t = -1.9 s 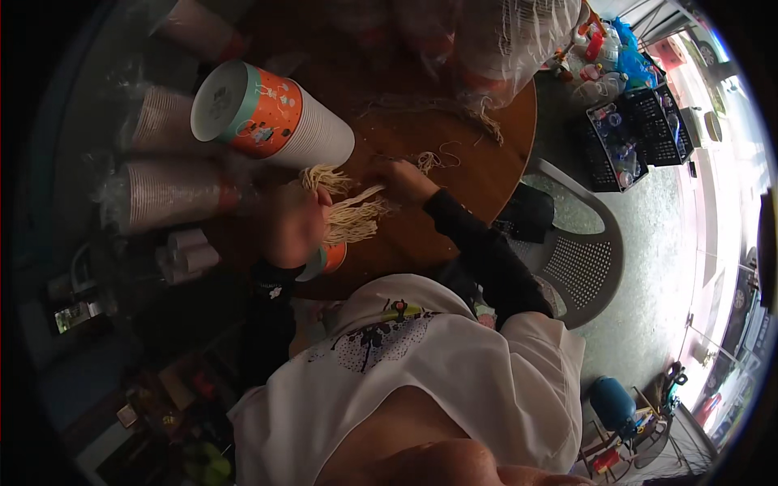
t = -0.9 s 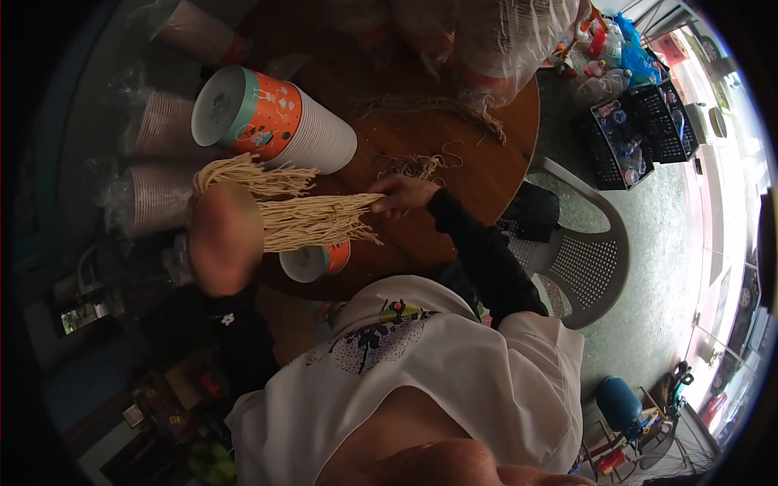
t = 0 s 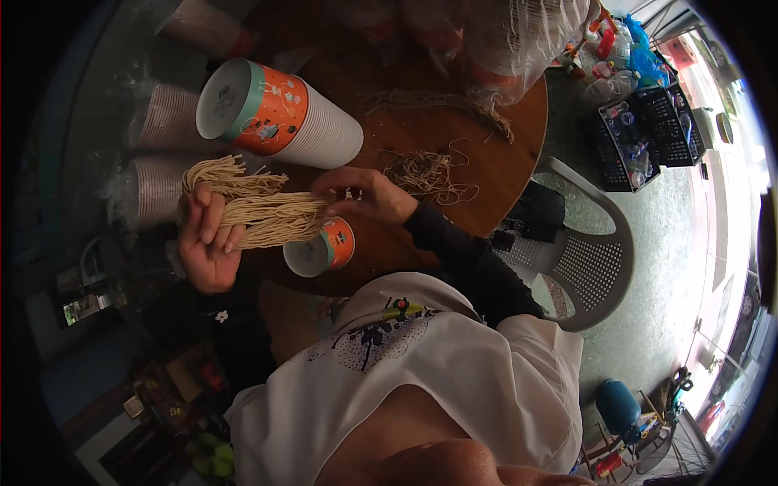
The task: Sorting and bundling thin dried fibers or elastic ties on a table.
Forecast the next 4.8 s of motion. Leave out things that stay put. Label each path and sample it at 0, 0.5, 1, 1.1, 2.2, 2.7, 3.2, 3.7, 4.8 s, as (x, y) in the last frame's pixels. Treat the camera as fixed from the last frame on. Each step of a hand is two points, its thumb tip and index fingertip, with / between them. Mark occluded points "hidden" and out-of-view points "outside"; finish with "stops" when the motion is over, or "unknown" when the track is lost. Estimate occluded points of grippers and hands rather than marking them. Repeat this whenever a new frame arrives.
bundle of long tan strings: (258, 216) (263, 222) (277, 213) (277, 213) (231, 213) (283, 234) (346, 226) (366, 219) (359, 229)
tangled clump of tan strings: (424, 174) (424, 174) (424, 174) (424, 174) (424, 174) (424, 174) (371, 211) (356, 228) (398, 240)
left hand: (191, 199)/(201, 202) (192, 202)/(204, 208) (222, 192)/(234, 195) (223, 190)/(238, 193) (192, 201)/(211, 195) (234, 211)/(255, 191) (340, 196)/(348, 189) (370, 184)/(374, 185) (356, 201)/(360, 197)
right hand: (332, 204)/(321, 184) (365, 190)/(362, 181) (408, 137)/(402, 142) (393, 147)/(387, 148) (436, 219)/(436, 217) (437, 149)/(435, 144) (405, 136)/(396, 138) (363, 180)/(359, 171) (405, 180)/(397, 184)

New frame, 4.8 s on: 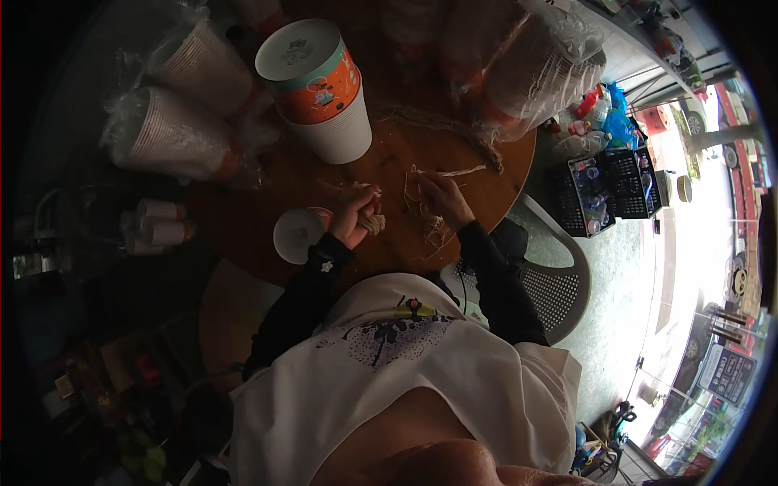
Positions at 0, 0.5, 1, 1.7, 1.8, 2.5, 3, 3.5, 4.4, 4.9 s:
bundle of long tan strings: (370, 219) (371, 214) (360, 226) (272, 175) (247, 170) (240, 171) (242, 184) (382, 214) (352, 218) (372, 219)
tangled clump of tan strings: (433, 224) (427, 220) (429, 223) (441, 209) (441, 209) (441, 209) (441, 209) (441, 209) (440, 216) (393, 175)
left hand: (374, 192)/(376, 189) (373, 188)/(375, 194) (361, 203)/(365, 203) (246, 164)/(254, 165) (195, 156)/(203, 154) (176, 137)/(189, 138) (185, 149)/(197, 149) (366, 211)/(370, 208) (350, 201)/(359, 205) (360, 211)/(366, 214)
right hand: (425, 181)/(414, 184) (428, 185)/(422, 189) (416, 188)/(412, 187) (412, 211)/(412, 207) (433, 203)/(434, 204) (367, 200)/(363, 182) (440, 193)/(434, 196) (385, 245)/(380, 238) (439, 193)/(444, 200) (405, 174)/(403, 178)

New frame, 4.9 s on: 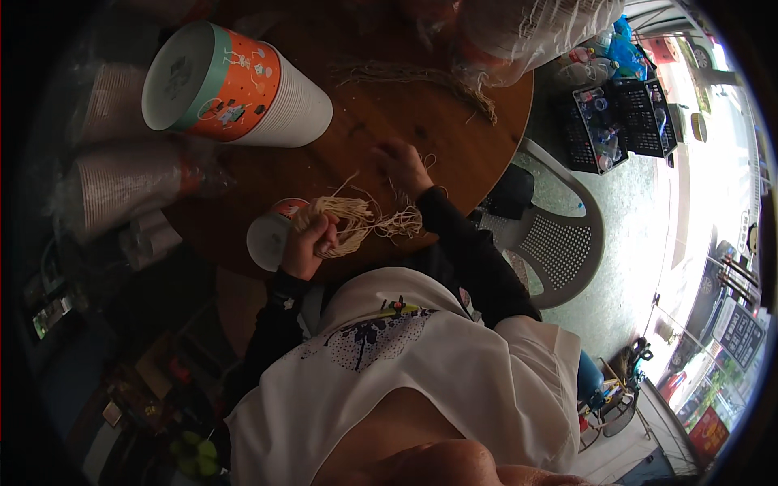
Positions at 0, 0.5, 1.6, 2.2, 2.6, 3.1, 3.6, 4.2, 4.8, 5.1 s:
bundle of long tan strings: (340, 221) (276, 225) (137, 244) (239, 233) (291, 217) (280, 225) (205, 257) (331, 227) (261, 237) (165, 231)
tangled clump of tan strings: (401, 219) (401, 219) (401, 219) (401, 219) (401, 219) (401, 219) (308, 217) (364, 241) (474, 265) (474, 265)
left hand: (324, 217)/(334, 215) (246, 222)/(260, 221) (82, 239)/(99, 231) (207, 208)/(218, 206) (286, 209)/(294, 211) (266, 223)/(280, 228) (149, 266)/(155, 261) (309, 194)/(322, 193) (199, 186)/(212, 188) (86, 225)/(86, 228)
right hand: (375, 151)/(375, 154) (371, 161)/(378, 157) (409, 158)/(408, 154) (313, 171)/(318, 165) (308, 177)/(309, 168) (350, 166)/(358, 163) (495, 101)/(491, 103) (307, 152)/(308, 151) (329, 188)/(322, 205) (402, 163)/(398, 180)

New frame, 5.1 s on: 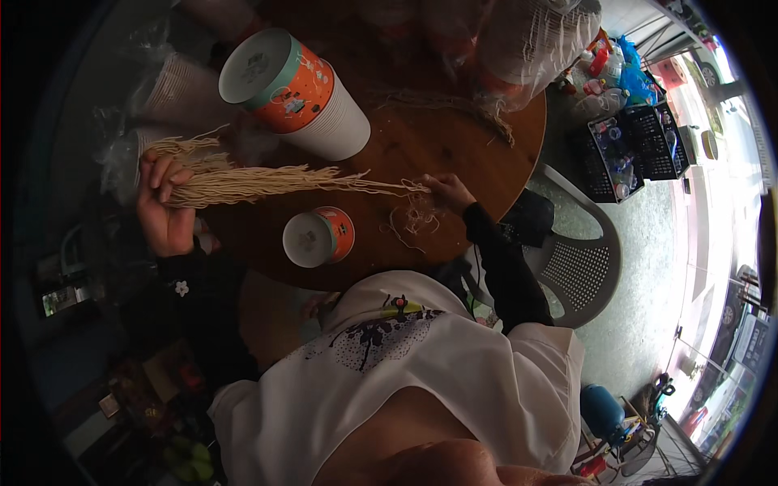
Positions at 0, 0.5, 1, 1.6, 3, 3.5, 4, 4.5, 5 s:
bundle of long tan strings: (221, 183) (208, 186) (279, 207) (386, 180) (246, 172) (350, 190) (414, 191) (406, 189) (399, 201)
left hand: (150, 159)/(152, 157) (140, 162)/(141, 159) (236, 168)/(246, 166) (389, 155)/(393, 157) (189, 145)/(196, 138) (330, 153)/(339, 156) (405, 155)/(415, 159) (423, 185)/(428, 176) (418, 194)/(418, 192)
right hand: (428, 173)/(425, 191) (457, 162)/(458, 157) (419, 174)/(417, 166) (382, 130)/(380, 126) (487, 164)/(481, 171) (468, 139)/(459, 147) (456, 179)/(453, 185) (446, 171)/(446, 181) (460, 148)/(456, 157)

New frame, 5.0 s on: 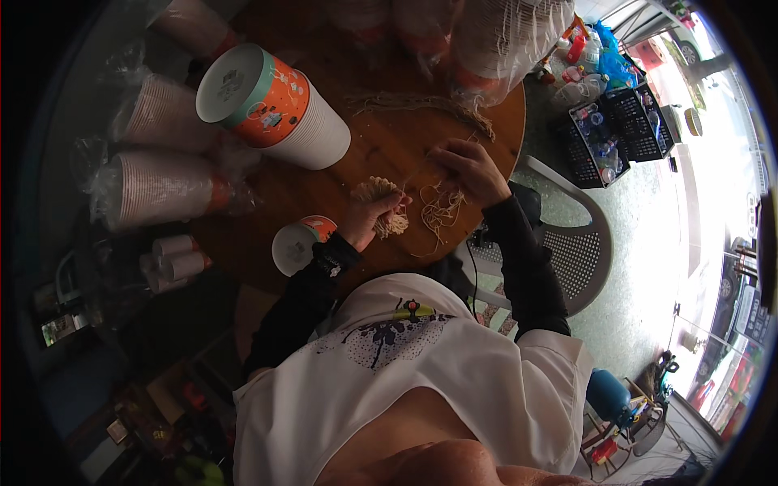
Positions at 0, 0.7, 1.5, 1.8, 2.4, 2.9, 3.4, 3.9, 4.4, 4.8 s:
bundle of long tan strings: (383, 207) (336, 203) (327, 221) (333, 232) (311, 227) (341, 222) (326, 199) (333, 208) (353, 202) (342, 217)
tangled clump of tan strings: (441, 209) (441, 209) (441, 209) (441, 209) (441, 209) (371, 169) (393, 204) (339, 228) (366, 216) (381, 196)
left hand: (402, 198)/(402, 196) (349, 184)/(353, 187) (330, 200)/(333, 202) (311, 194)/(313, 197) (293, 216)/(303, 215) (334, 194)/(342, 195) (331, 179)/(334, 180) (339, 188)/(340, 186) (353, 190)/(357, 190) (317, 193)/(323, 193)
right hand: (440, 149)/(437, 159) (374, 177)/(372, 168) (431, 149)/(437, 148) (472, 175)/(473, 175) (471, 158)/(477, 156) (385, 159)/(380, 162) (401, 177)/(397, 163) (351, 177)/(351, 172) (379, 81)/(364, 83) (335, 68)/(328, 71)

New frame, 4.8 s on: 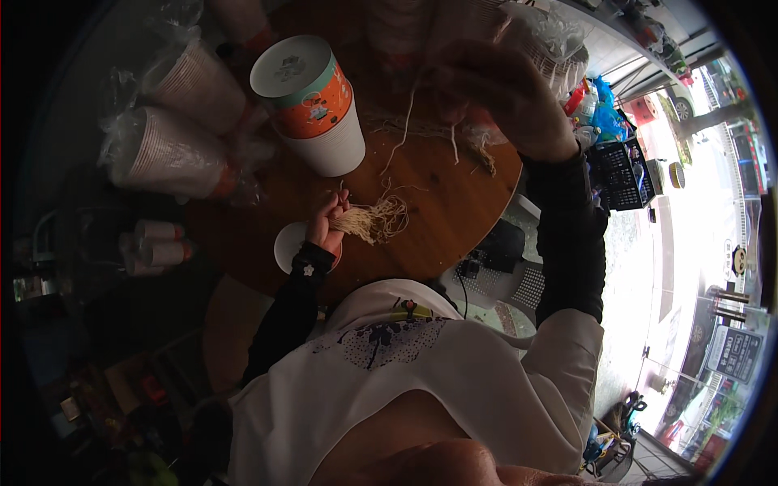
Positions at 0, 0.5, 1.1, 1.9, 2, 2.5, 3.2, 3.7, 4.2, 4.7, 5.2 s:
bundle of long tan strings: (355, 220) (373, 190) (314, 248) (327, 194) (340, 193) (384, 196) (341, 216) (387, 195) (327, 210) (336, 204) (361, 212)
left hand: (335, 193)/(341, 194) (369, 172)/(381, 167) (304, 242)/(316, 239) (328, 171)/(335, 185) (325, 157)/(342, 165) (357, 173)/(369, 183) (327, 185)/(335, 185) (370, 185)/(377, 194) (308, 207)/(320, 216) (333, 179)/(340, 177) (328, 187)/(337, 199)
right hand: (444, 76)/(428, 76) (373, 98)/(365, 104) (410, 180)/(411, 178) (450, 143)/(445, 148) (443, 152)/(437, 154) (386, 138)/(384, 141) (406, 163)/(404, 163) (383, 147)/(380, 147) (399, 208)/(399, 207) (393, 180)/(386, 176) (399, 173)/(395, 171)

